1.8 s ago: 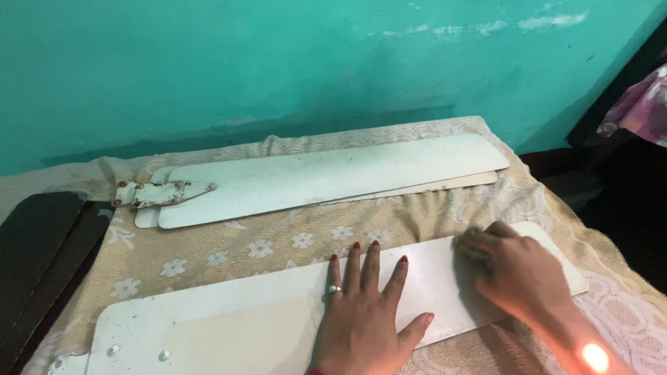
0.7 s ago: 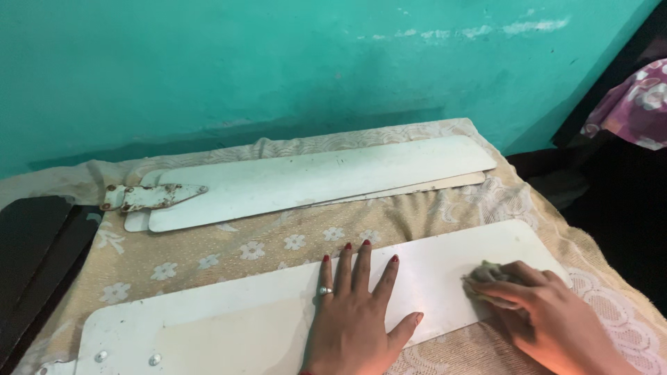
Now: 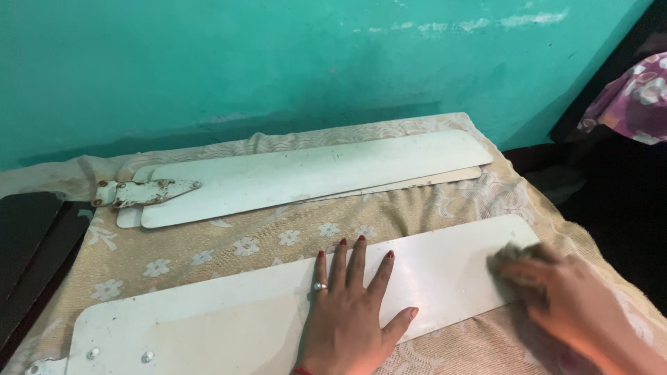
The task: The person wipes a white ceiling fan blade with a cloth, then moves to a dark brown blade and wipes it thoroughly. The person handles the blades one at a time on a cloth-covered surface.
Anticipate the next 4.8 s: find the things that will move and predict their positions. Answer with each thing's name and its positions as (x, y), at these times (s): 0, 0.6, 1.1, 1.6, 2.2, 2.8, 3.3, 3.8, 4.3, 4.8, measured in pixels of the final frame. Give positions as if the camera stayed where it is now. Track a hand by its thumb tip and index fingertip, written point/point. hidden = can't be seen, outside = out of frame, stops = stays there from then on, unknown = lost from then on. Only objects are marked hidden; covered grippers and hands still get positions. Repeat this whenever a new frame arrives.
green-grey wiping cloth: (513, 261) (470, 270) (513, 221) (444, 258) (380, 257) (328, 258) (283, 274) (255, 319) (227, 340) (215, 351)
left hand: (414, 310)/(385, 251) (415, 312)/(383, 253) (410, 307)/(381, 252) (399, 304)/(364, 247) (293, 359)/(264, 285) (298, 358)/(249, 273) outside/(247, 276) outside/(160, 282) outside/(158, 286) outside/(135, 289)
right hand: (533, 299)/(500, 267) (472, 311)/(451, 269) (513, 240)/(495, 213) (447, 290)/(432, 261) (396, 295)/(371, 258) (339, 286)/(320, 259) (287, 305)/(271, 284) (262, 352)/(234, 334) (248, 373)/(214, 354) outside

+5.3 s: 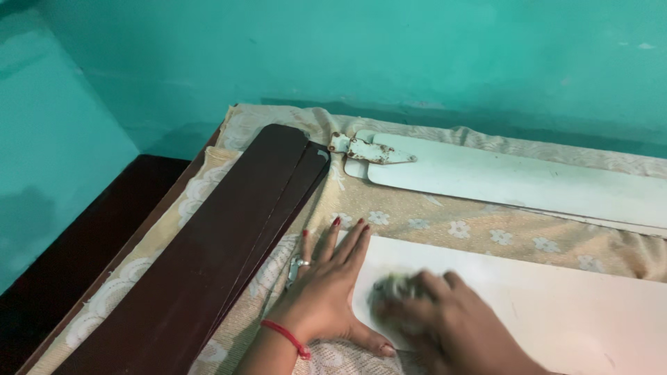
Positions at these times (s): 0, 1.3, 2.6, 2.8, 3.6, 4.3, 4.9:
white ceiling fan blade: (547, 318) (578, 325) (572, 325) (563, 318) (555, 323) (555, 322) (548, 319)
green-grey wiping cloth: (396, 296) (478, 325) (481, 276) (401, 252) (564, 274) outside (666, 340)
left hand: (382, 363)/(362, 225) (373, 360)/(368, 225) (403, 364)/(369, 225) (400, 362)/(366, 229) (474, 334)/(430, 235) (536, 334)/(499, 269) (541, 335)/(522, 273)
right hand: (413, 340)/(380, 304) (495, 368)/(472, 351) (472, 298)/(463, 266) (391, 290)/(381, 250) (545, 292)/(539, 260) outside/(658, 286) outside/(645, 334)

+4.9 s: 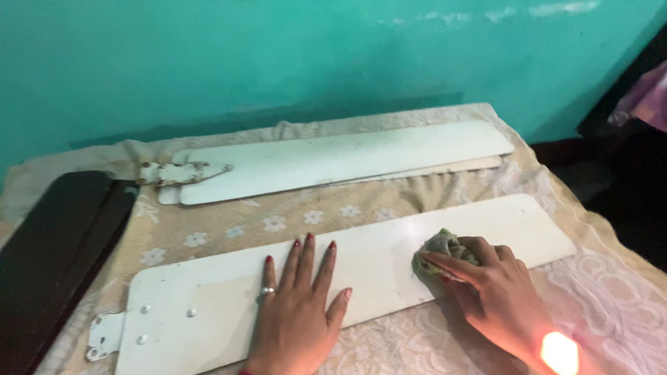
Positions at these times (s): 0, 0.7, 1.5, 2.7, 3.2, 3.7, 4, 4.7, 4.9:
white ceiling fan blade: (352, 275) (344, 276) (352, 278) (383, 159) (374, 154) (370, 154) (377, 161) (365, 168) (363, 167)
green-grey wiping cloth: (444, 255) (562, 219) (417, 342) hidden hidden hidden hidden hidden hidden
left hand: (347, 291)/(328, 242) (380, 265)/(350, 220) (339, 259)/(306, 238) (294, 189)/(321, 169) (289, 179)/(317, 161) (292, 177)/(317, 157) (291, 188)/(319, 168) (287, 202)/(312, 180) (287, 207)/(305, 186)
right hand: (453, 287)/(431, 256) (557, 244)/(547, 217) (422, 369)/(407, 307) (471, 156)/(467, 157) (451, 159)/(446, 166) (447, 162)/(445, 171) (452, 169)/(449, 173) stops

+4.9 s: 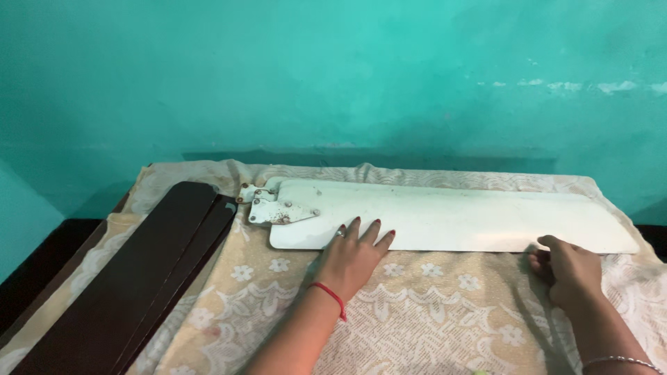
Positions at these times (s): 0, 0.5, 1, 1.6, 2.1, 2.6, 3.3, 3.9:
white ceiling fan blade: (445, 220) (438, 206) stops
dark brown ceiling fan blade: (125, 283) (125, 283) (102, 337) (105, 331) (213, 273) (396, 293) (472, 334) (450, 341)
green-grey wiping cloth: hidden (492, 368) (492, 368) (492, 368) (492, 368) outside (445, 308) (292, 307)
left hand: (371, 250)/(391, 232) (286, 239)/(276, 211) (170, 306)/(108, 279) (148, 320)/(91, 296) (254, 303)/(216, 233) (408, 350)/(395, 262) outside/(347, 286) (319, 343)/(311, 291)
right hand: (542, 241)/(542, 244) (444, 243)/(454, 233) (220, 352)/(217, 304) (169, 350)/(173, 293) (311, 309)/(318, 233) outside/(493, 356) (441, 305)/(454, 261) (314, 324)/(311, 278)

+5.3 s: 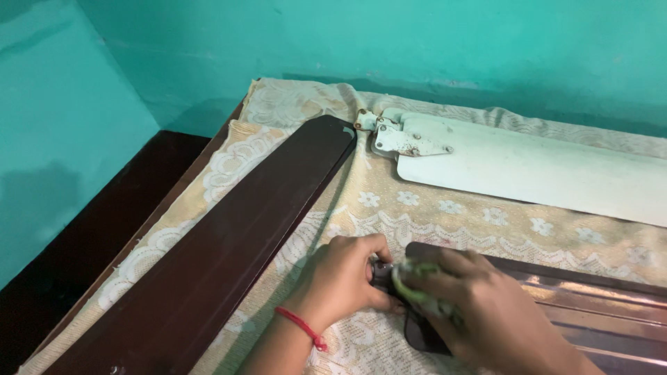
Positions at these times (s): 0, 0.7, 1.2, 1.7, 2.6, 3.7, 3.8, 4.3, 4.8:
dark brown ceiling fan blade: (568, 328) (571, 332) (570, 333) (579, 311) (569, 334) (575, 334) (571, 332) (578, 336) (566, 329)
green-grey wiping cloth: (422, 288) (386, 276) (383, 281) (385, 293) (395, 275) (441, 286) (433, 278) (454, 291) (473, 277)
left hand: (390, 308)/(384, 268) (371, 315)/(366, 270) (361, 316)/(370, 271) (355, 306)/(367, 277) (371, 311)/(370, 264) (372, 310)/(372, 264) (371, 311)/(370, 264) (373, 315)/(371, 269) (404, 314)/(388, 263)
right hand: (416, 310)/(393, 276) (401, 291)/(370, 281) (399, 304)/(365, 279) (404, 314)/(369, 303) (402, 299)/(376, 278) (457, 311)/(418, 287) (442, 303)/(409, 276) (463, 318)/(432, 297) (493, 296)/(445, 290)

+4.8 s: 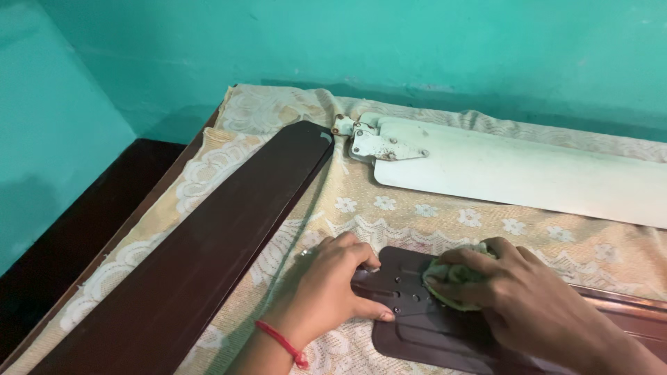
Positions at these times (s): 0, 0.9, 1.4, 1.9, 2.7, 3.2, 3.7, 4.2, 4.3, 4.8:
dark brown ceiling fan blade: (547, 331) (561, 332) (551, 328) (552, 327) (558, 330) (566, 337) stops
green-grey wiping cloth: (455, 281) (426, 255) (425, 251) (422, 246) (431, 244) (432, 243) (435, 244) (427, 258) (443, 276) (422, 265)
left hand: (387, 321)/(371, 269) (387, 320)/(364, 275) (391, 321)/(366, 274) (391, 324)/(368, 277) (410, 319)/(377, 233) (417, 346)/(375, 235) (416, 347)/(376, 234) stops
right hand: (477, 298)/(430, 294) (450, 282)/(406, 274) (447, 281)/(398, 270) (437, 279)/(395, 258) (447, 279)/(403, 258) (448, 267)/(404, 249) (454, 274)/(412, 252) (445, 293)/(404, 273) (450, 308)/(414, 281) (430, 279)/(413, 256)

